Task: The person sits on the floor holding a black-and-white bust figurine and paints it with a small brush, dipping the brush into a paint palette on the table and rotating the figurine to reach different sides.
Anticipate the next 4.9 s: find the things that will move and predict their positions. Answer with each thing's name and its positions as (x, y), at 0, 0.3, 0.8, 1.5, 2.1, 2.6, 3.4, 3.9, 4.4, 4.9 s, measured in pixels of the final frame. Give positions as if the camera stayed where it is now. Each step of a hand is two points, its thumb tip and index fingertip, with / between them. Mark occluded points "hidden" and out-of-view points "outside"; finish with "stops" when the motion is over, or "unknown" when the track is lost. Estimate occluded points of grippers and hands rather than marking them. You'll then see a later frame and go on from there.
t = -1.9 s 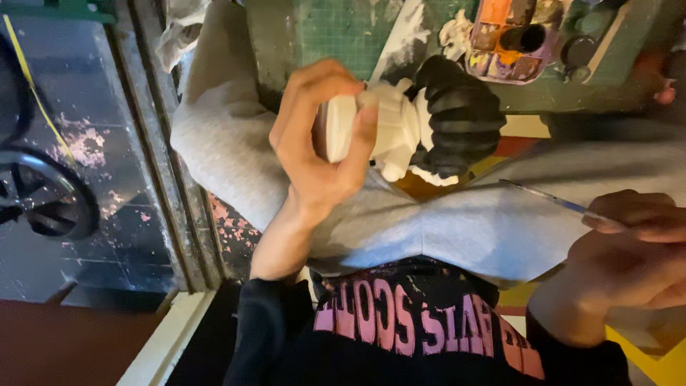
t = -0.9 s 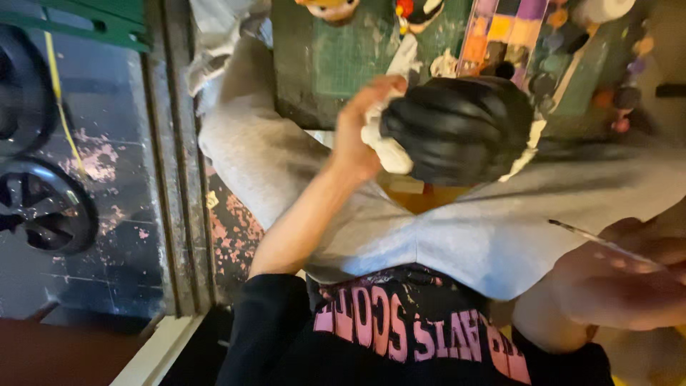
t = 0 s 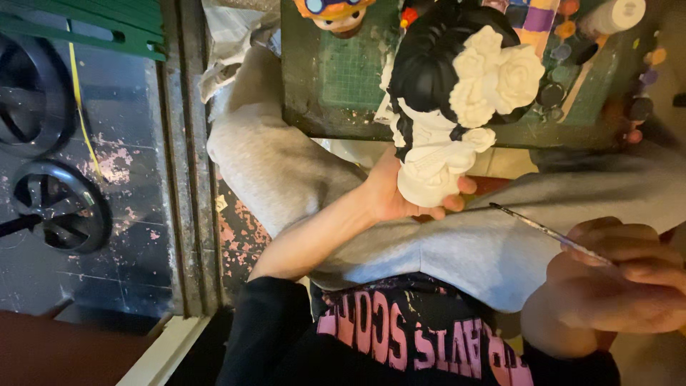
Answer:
black-and-white bust figurine: (456, 102) (440, 115) (429, 126) (414, 168) (497, 163) (462, 199) (434, 183) (412, 169) (416, 163) (413, 159)
thin blue paintbrush: (595, 255) (586, 266) (572, 273) (549, 83) (623, 129) (649, 185) (614, 228) (587, 142) (564, 135) (579, 148)
left hand: (425, 128)/(469, 157) (452, 151)/(474, 187) (442, 154)/(461, 196) (468, 186)/(461, 230) (466, 168)/(494, 211) (434, 143)/(445, 154) (394, 198)/(381, 177) (403, 199)/(392, 187) (405, 194)/(394, 180) (399, 192)/(384, 177)
right hand: (639, 290)/(624, 258) (619, 289)/(617, 259) (633, 337)/(608, 275) (557, 201)/(530, 128) (576, 279)/(623, 85) (650, 331)/(649, 202) outside/(643, 257) (604, 151)/(582, 151) (564, 131)/(552, 129) (598, 145)/(577, 154)

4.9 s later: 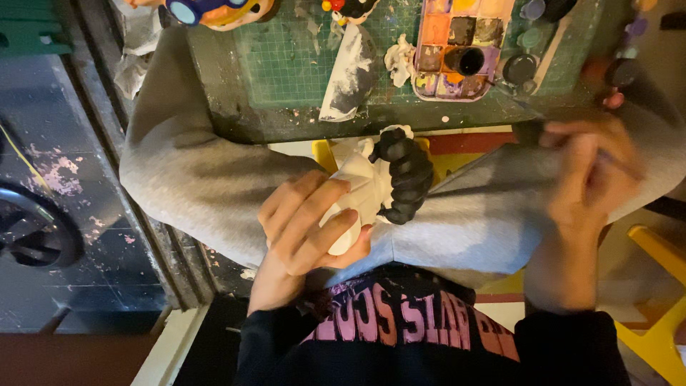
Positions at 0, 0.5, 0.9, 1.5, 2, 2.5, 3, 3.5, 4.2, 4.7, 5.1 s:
black-and-white bust figurine: (379, 181) (380, 189) (405, 174) (516, 144) (514, 154) (512, 150) (508, 149) (503, 147) (500, 145) (496, 141) (495, 124)
thin blue paintbrush: (563, 131) (613, 141) (643, 192) (582, 288) (544, 299) (533, 291) (535, 283) (536, 274) (536, 275) (541, 268) (543, 290)
left hand: (368, 219)/(348, 210) (354, 211)/(343, 196) (355, 133)/(349, 123) (402, 128)/(439, 149) (393, 146)/(424, 141) (390, 148)/(417, 137) (390, 142)/(409, 147) (386, 140)/(402, 145) (383, 143)/(397, 137) (381, 141)/(396, 135) (390, 144)/(421, 148)
right hand: (584, 130)/(560, 136) (685, 160)/(628, 163) outside/(676, 212) (573, 308)/(584, 276) (551, 325)/(546, 303) (537, 297)/(540, 289) (525, 288)/(522, 282) (534, 276)/(530, 267) (533, 269)/(524, 266) (543, 271)/(534, 265) (549, 312)/(556, 304)

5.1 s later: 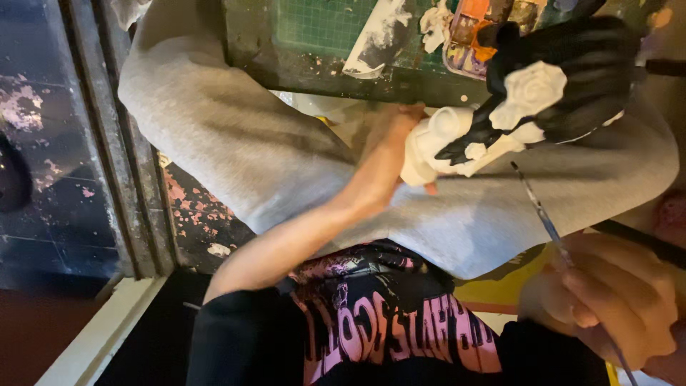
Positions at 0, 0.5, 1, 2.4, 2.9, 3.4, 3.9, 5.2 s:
black-and-white bust figurine: (522, 104) (530, 86) (480, 82) (493, 122) (490, 118) (494, 122) (515, 130) (517, 148)
thin blue paintbrush: (566, 255) (596, 303) (579, 291) (576, 320) (567, 320) (578, 325) (583, 291) (565, 264)
left hand: (412, 110)/(440, 122) (414, 134)/(459, 142) (409, 175)/(383, 141) (412, 213)/(381, 177) (409, 204)/(379, 171) (400, 204)/(373, 175) (384, 154)/(421, 164) (383, 169)/(400, 173)
right hand: (571, 275)/(577, 269) (628, 384)/(619, 324) (616, 351)/(600, 286) (599, 359)/(592, 302) (595, 363)/(582, 308) (602, 380)/(592, 309) (615, 349)/(600, 281) (546, 274)/(563, 274)

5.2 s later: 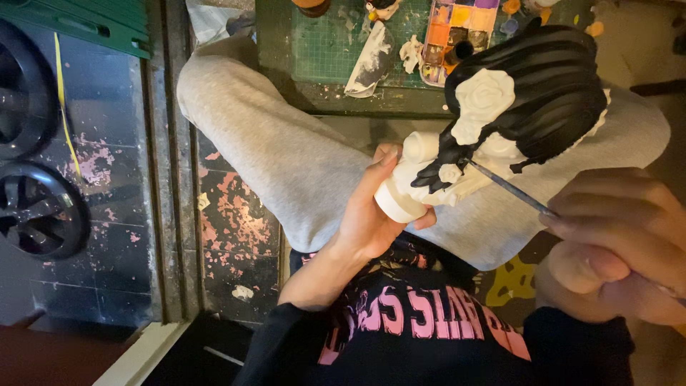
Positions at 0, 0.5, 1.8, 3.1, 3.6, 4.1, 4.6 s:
thin blue paintbrush: (573, 226) (575, 230) (515, 265) (519, 253) (517, 258) stops
left hand: (388, 154)/(404, 159) (386, 153)/(400, 159) (392, 151)/(435, 169) (384, 158)/(431, 167) stops
right hand: (560, 244)/(571, 232) (545, 227)/(554, 218) (510, 309)/(522, 264) (505, 279)/(517, 240) (503, 293)/(515, 247) (502, 292)/(516, 247) (501, 288)/(516, 244)

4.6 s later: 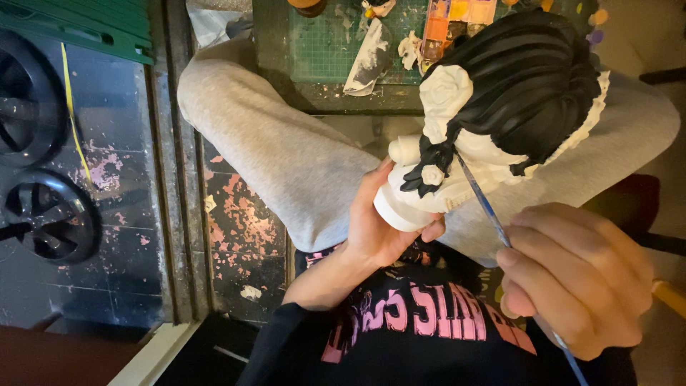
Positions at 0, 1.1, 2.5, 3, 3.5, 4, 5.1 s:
black-and-white bust figurine: (494, 120) (493, 118) (492, 121) (489, 115) (484, 107) stops
thin blue paintbrush: (513, 255) (511, 259) (502, 261) (537, 253) (573, 235) (578, 227) (581, 234)
left hand: (383, 160)/(429, 162) (380, 158)/(427, 162) (384, 156)/(431, 165) (381, 157)/(417, 156) (380, 162)/(395, 159) stops
right hand: (498, 286)/(513, 242) (497, 292)/(514, 244) (477, 288)/(500, 239) (558, 307)/(549, 254) (553, 226)/(563, 227) (571, 218)/(568, 229) (549, 257)/(564, 238)

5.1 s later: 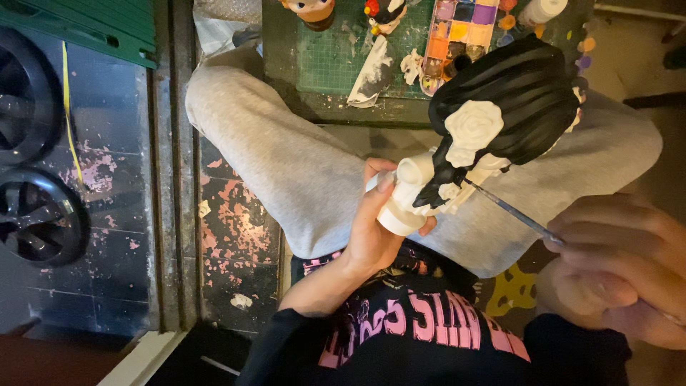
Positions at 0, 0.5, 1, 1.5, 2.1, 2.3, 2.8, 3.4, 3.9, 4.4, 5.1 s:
black-and-white bust figurine: (485, 128) (479, 124) (475, 120) (467, 113) (464, 113) (462, 112) (464, 117) (471, 125) (457, 130) (454, 131) (451, 139)
thin blue paintbrush: (570, 247) (546, 260) (528, 253) (494, 238) (489, 237) (507, 239) (515, 256) (539, 258) (598, 261) (605, 262) (591, 213)
left hand: (384, 178)/(394, 173) (386, 177)/(394, 168) (394, 180)/(393, 168) (404, 184)/(393, 166) (401, 184)/(390, 164) (397, 182)/(388, 165) (387, 174)/(393, 164) (377, 166)/(406, 164) (382, 159)/(432, 162) (377, 162)/(425, 161) (369, 167)/(411, 167)
right hand: (541, 267)/(555, 250) (514, 264)/(523, 233) (500, 262)/(523, 230) (464, 249)/(489, 222) (463, 245)/(488, 220) (474, 245)/(500, 225) (478, 260)/(505, 231) (518, 307)/(524, 257) (654, 315)/(630, 273) (669, 314)/(636, 266) (656, 244)/(613, 211)

